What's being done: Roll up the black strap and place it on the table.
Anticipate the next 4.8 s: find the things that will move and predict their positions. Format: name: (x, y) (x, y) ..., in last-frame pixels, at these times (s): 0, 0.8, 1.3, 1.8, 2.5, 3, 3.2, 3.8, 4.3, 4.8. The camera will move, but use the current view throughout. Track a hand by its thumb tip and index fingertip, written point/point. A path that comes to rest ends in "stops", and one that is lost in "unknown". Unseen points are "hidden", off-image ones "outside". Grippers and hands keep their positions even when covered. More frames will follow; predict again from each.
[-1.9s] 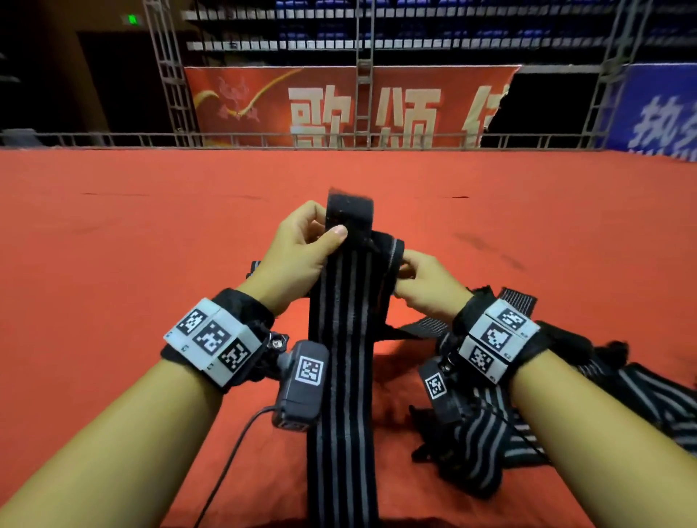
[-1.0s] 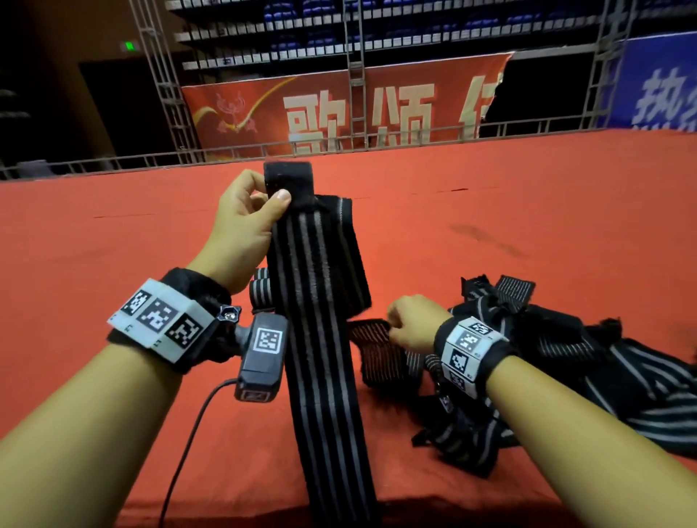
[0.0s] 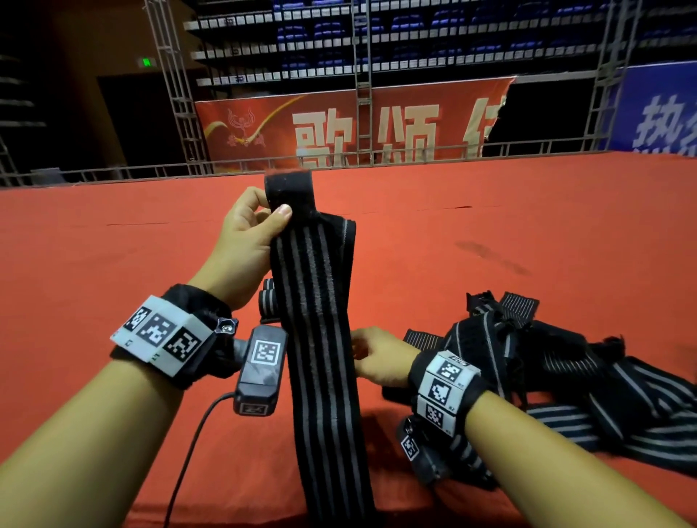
black strap with wide grey stripes: (321, 343) (319, 342) (308, 368) (325, 362) (326, 362) (315, 363) (308, 350) (311, 360) (311, 352) (287, 352)
left hand: (287, 209)/(285, 212) (276, 220)/(274, 227) (284, 251)/(279, 255) (331, 262)/(334, 264) (320, 260)/(336, 279) (289, 273)/(300, 275) (269, 260)/(277, 268) (277, 243)/(276, 268) (278, 221)/(284, 245) (257, 215)/(273, 214)
right hand: (335, 363)/(332, 355) (349, 310)/(363, 307) (379, 270)/(380, 279) (340, 287)/(361, 279) (336, 301)/(341, 281) (340, 308)/(353, 302) (357, 295)/(374, 288) (331, 300)/(349, 297) (319, 282)/(333, 284) (343, 241)/(352, 243)

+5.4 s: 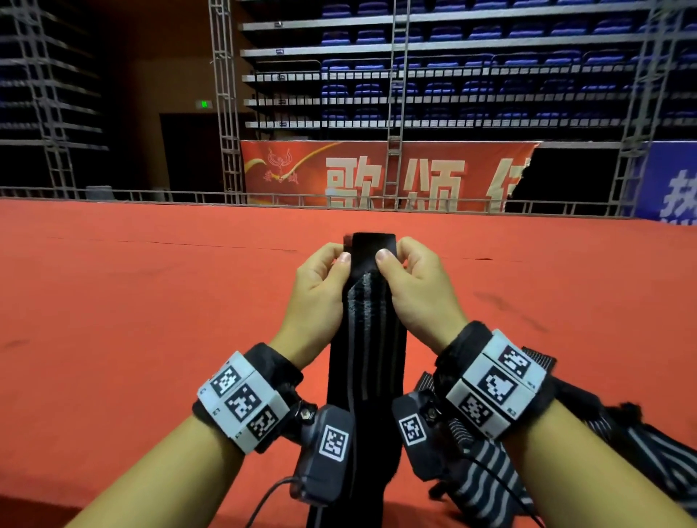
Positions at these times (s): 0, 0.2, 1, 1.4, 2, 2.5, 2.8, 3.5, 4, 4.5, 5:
black strap with wide grey stripes: (368, 365) (371, 364) (363, 352) (378, 369) (364, 368) (361, 385) (357, 379) (352, 356) (357, 368) stops
left hand: (347, 254)/(367, 260) (346, 252)/(367, 262) (349, 221)/(344, 243) (365, 246)/(363, 246) (359, 239)/(346, 245) (351, 284)/(348, 288) (352, 292)/(356, 290) (355, 301)/(354, 300) (357, 310)/(359, 314) (361, 313)/(359, 322) (358, 318)/(355, 325)
right hand: (377, 248)/(392, 270) (374, 251)/(391, 272) (366, 256)/(361, 276) (382, 257)/(358, 254) (380, 249)/(390, 254) (373, 281)/(373, 281) (370, 291)/(368, 287) (364, 300)/(362, 304) (365, 312)/(363, 315) stops

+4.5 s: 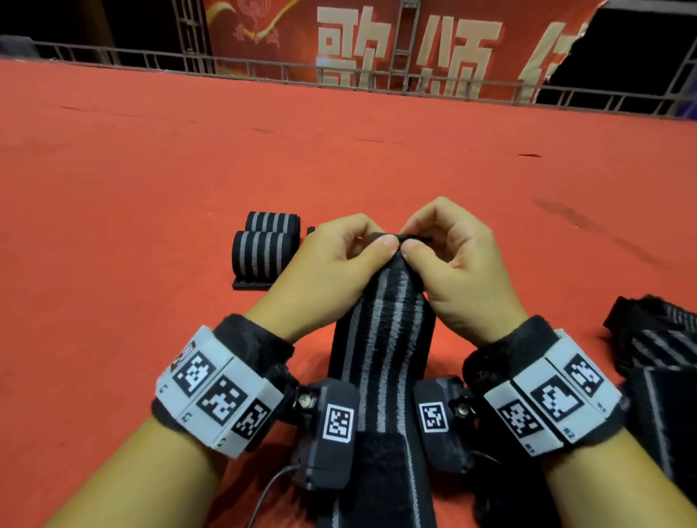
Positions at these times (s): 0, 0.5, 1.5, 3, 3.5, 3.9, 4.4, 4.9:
black strap with wide grey stripes: (383, 365) (378, 374) (390, 379) (391, 370) (399, 369) (393, 366) (390, 360) (396, 351)
left hand: (395, 238)/(388, 258) (389, 251)/(380, 266) (397, 243)/(392, 261) (397, 236)/(389, 254) (404, 245)/(399, 252) (397, 244)/(400, 236) (394, 253)/(394, 246) (401, 244)/(397, 242)
right hand: (408, 242)/(405, 243) (400, 247)/(397, 250) (411, 237)/(409, 246) (400, 242)/(404, 243) (403, 243)/(406, 247) (396, 250)/(406, 240) (393, 258)/(405, 243) (405, 246)/(411, 240)

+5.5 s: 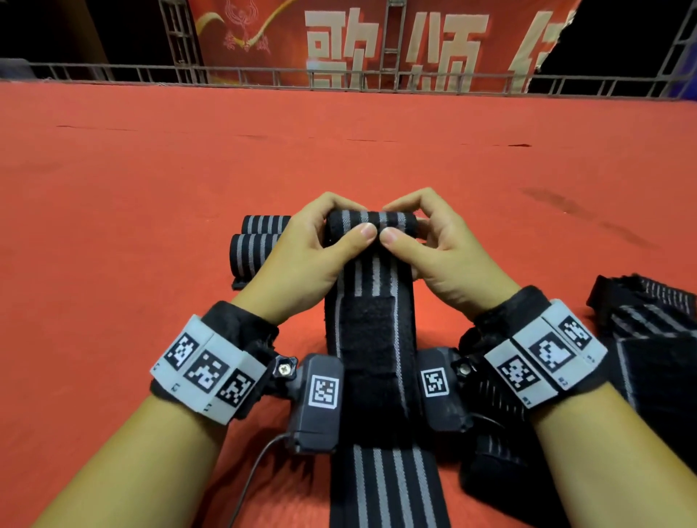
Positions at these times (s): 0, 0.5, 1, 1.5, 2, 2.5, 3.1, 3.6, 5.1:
black strap with wide grey stripes: (372, 327) (373, 325) (375, 318) (352, 300) (362, 287) (358, 286) (381, 293) (384, 291) (383, 280)
left hand: (371, 226)/(367, 219) (375, 226)/(366, 216) (372, 212)/(367, 219) (346, 199)/(344, 180) (342, 195)/(335, 170) (346, 204)/(345, 173) (378, 218)/(380, 192) (372, 219)/(372, 200) (380, 212)/(377, 192)
right hand: (377, 233)/(386, 224) (378, 233)/(388, 223) (382, 247)/(387, 217) (358, 311)/(348, 252) (361, 304)/(347, 256) (397, 186)/(374, 215) (393, 201)/(385, 196) (394, 209)/(392, 185) (396, 209)/(386, 197)

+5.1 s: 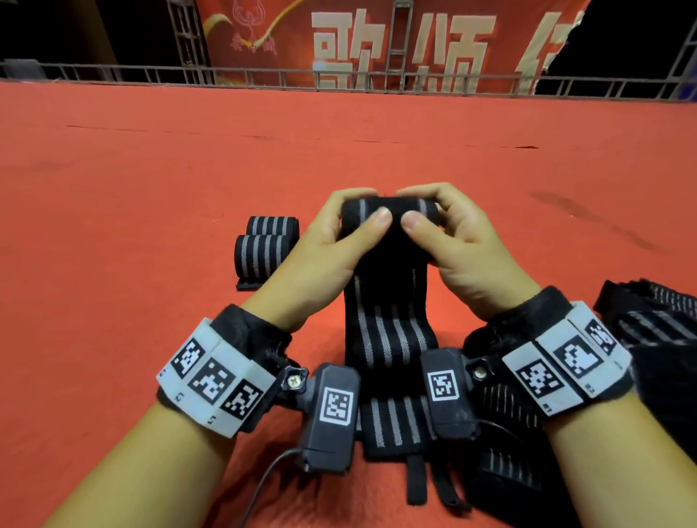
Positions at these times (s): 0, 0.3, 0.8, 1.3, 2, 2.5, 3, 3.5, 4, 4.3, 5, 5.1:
black strap with wide grey stripes: (389, 283) (392, 286) (390, 267) (391, 272) (394, 259) (399, 247) (393, 241) (391, 236) (370, 232) (269, 273) (254, 285) (254, 284)
left hand: (386, 215)/(383, 195) (393, 213)/(380, 178) (381, 218)/(377, 206) (389, 226)/(381, 194) (387, 228)/(378, 195) (390, 232)/(377, 186) (383, 219)/(371, 195) (393, 231)/(373, 203) (367, 223)/(345, 194) (268, 256)/(244, 259) (240, 294)/(247, 277) (245, 291)/(247, 275)
right hand: (402, 212)/(392, 200) (411, 190)/(388, 210) (399, 212)/(398, 201) (403, 203)/(400, 208) (406, 206)/(401, 201) (403, 209)/(401, 204) (404, 193)/(395, 197) (400, 213)/(398, 212) (380, 237)/(378, 208) (274, 275)/(272, 263) (257, 276)/(287, 263) (258, 276)/(290, 261)

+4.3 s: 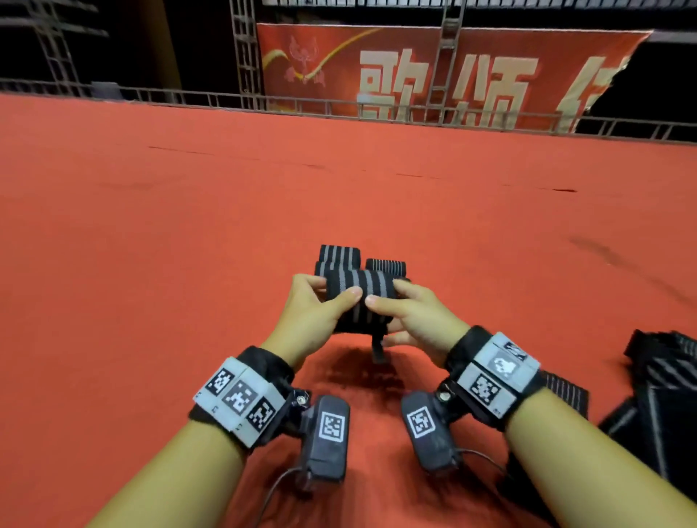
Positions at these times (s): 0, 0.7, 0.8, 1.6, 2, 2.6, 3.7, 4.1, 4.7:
black strap with wide grey stripes: (360, 298) (330, 304) (331, 303) (334, 306) (334, 306) (334, 306) (334, 306) hidden hidden
black strap with thin pinstripes: (564, 392) (564, 392) (564, 392) (564, 392) (530, 419) (555, 453) (595, 426) (686, 392) outside
left hand: (365, 287)/(335, 285) (320, 311)/(325, 297) (325, 309)/(327, 295) outside/(656, 467) (565, 496)/(542, 465) outside outside unknown
right hand: (365, 300)/(361, 290) (332, 296)/(355, 288) (334, 296)/(358, 286) outside outside outside unknown

